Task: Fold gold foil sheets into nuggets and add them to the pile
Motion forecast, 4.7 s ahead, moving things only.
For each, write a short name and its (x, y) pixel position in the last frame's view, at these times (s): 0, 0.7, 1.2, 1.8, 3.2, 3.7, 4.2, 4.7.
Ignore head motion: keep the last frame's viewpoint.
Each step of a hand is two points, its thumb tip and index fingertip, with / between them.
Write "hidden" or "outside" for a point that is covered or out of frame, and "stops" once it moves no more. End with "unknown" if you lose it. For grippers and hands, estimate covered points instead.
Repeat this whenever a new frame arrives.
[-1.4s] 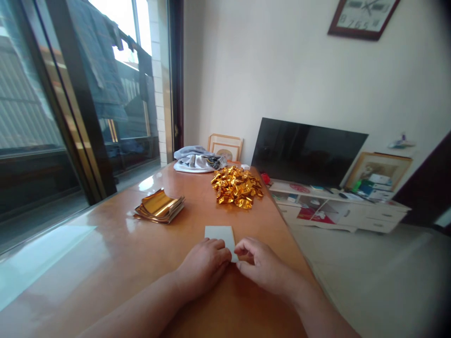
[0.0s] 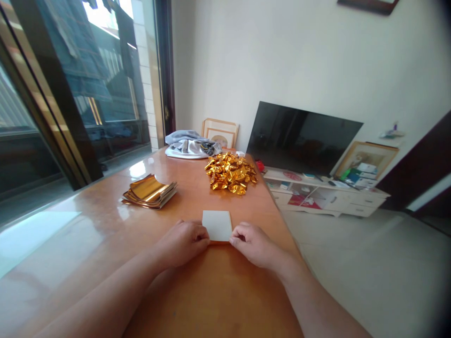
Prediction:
left hand: (208, 241)/(206, 248) (204, 236)/(202, 246) (208, 240)/(199, 246) (204, 240)/(198, 246) (209, 240)/(199, 246) (209, 240)/(198, 245) (210, 240)/(199, 244) (207, 239)/(205, 238)

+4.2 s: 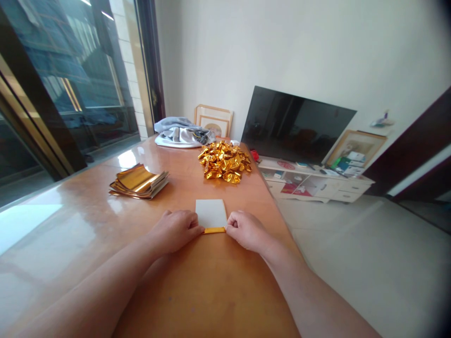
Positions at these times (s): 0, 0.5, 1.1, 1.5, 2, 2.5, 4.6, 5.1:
left hand: (204, 228)/(193, 233) (201, 228)/(200, 227) (205, 231)/(220, 235) (205, 233)/(219, 238) (206, 235)/(220, 237) (208, 234)/(219, 237) (197, 232)/(209, 233) (196, 233)/(208, 233)
right hand: (230, 228)/(232, 231) (230, 228)/(233, 232) (231, 228)/(233, 233) (236, 223)/(235, 230) (239, 251)/(226, 235) (236, 236)/(232, 238) (210, 246)/(197, 242) (214, 245)/(205, 243)

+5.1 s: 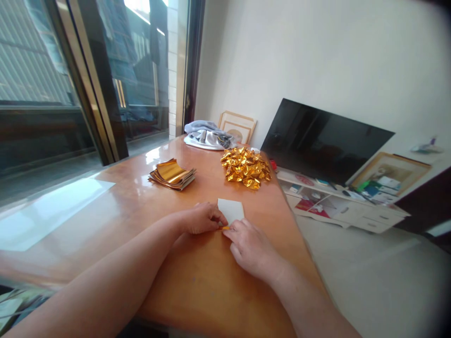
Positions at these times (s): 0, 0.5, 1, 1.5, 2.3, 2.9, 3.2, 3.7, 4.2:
gold foil sheet with white back: (230, 214) (233, 215) (232, 215) (241, 204) (230, 192) (232, 211) stops
left hand: (217, 228)/(227, 230) (220, 226)/(229, 230) (217, 225)/(225, 229) (221, 196)/(214, 201) (223, 209)/(222, 211) (227, 228)/(227, 232) (217, 227)/(218, 229) (219, 218)/(210, 222) (216, 222)/(211, 222)
right hand: (234, 241)/(224, 238) (253, 236)/(249, 241) (246, 230)/(243, 230) (249, 219)/(249, 221) (249, 217)/(247, 213) (239, 231)/(237, 234) (240, 230)/(239, 235) (240, 224)/(243, 230) (241, 226)/(243, 230)

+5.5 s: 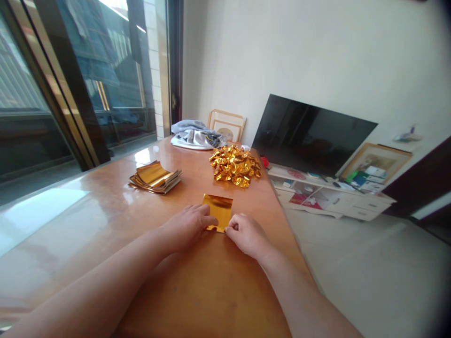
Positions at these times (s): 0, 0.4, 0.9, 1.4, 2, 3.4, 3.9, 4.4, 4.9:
left hand: (208, 227)/(217, 230) (212, 235)/(221, 236) (215, 235)/(222, 235) (211, 237)/(220, 234) (204, 232)/(212, 238) (204, 231)/(208, 240) (205, 229)/(211, 234) (210, 224)/(210, 229) (214, 224)/(213, 227)
right hand: (230, 229)/(232, 232) (230, 229)/(233, 232) (229, 237)/(227, 229) (222, 245)/(225, 234) (223, 246)/(227, 238) (224, 244)/(226, 237) (226, 234)/(227, 236) (230, 225)/(230, 230) (225, 224)/(224, 227)

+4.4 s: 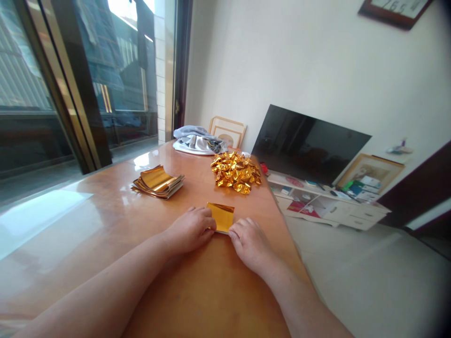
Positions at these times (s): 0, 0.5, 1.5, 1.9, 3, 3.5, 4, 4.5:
gold foil sheet with white back: (221, 219) (224, 220) (225, 220) (228, 218) (224, 208) (230, 220) (223, 222) (220, 226)
left hand: (213, 231)/(213, 236) (217, 230)/(216, 234) (215, 229)/(217, 231) (203, 215)/(203, 217) (208, 215)/(207, 216) (213, 228)/(215, 229) (220, 239)/(220, 241) (205, 236)/(204, 242)
right hand: (232, 232)/(232, 238) (228, 231)/(227, 234) (226, 230)/(224, 233) (237, 225)/(236, 231) (229, 224)/(227, 214) (247, 214)/(246, 206) (231, 243)/(231, 243) (232, 241)/(230, 245)

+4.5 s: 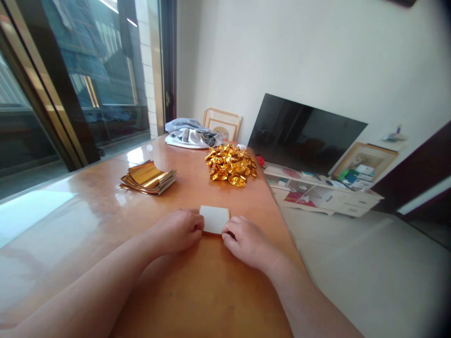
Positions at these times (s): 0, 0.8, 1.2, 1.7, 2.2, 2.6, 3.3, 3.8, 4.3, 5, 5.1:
left hand: (198, 231)/(198, 238) (201, 226)/(195, 230) (201, 228)/(196, 230) (200, 228)/(195, 231) (203, 224)/(207, 225) (204, 226)/(211, 231) (207, 236)/(213, 239) (208, 236)/(208, 239) stops
right hand: (227, 234)/(225, 239) (227, 227)/(229, 233) (226, 229)/(230, 233) (228, 231)/(232, 236) (229, 229)/(231, 234) (230, 233)/(232, 235) (231, 231)/(232, 234) (232, 229)/(231, 231) (221, 247)/(223, 244) (223, 240)/(221, 239) (219, 242)/(219, 240)

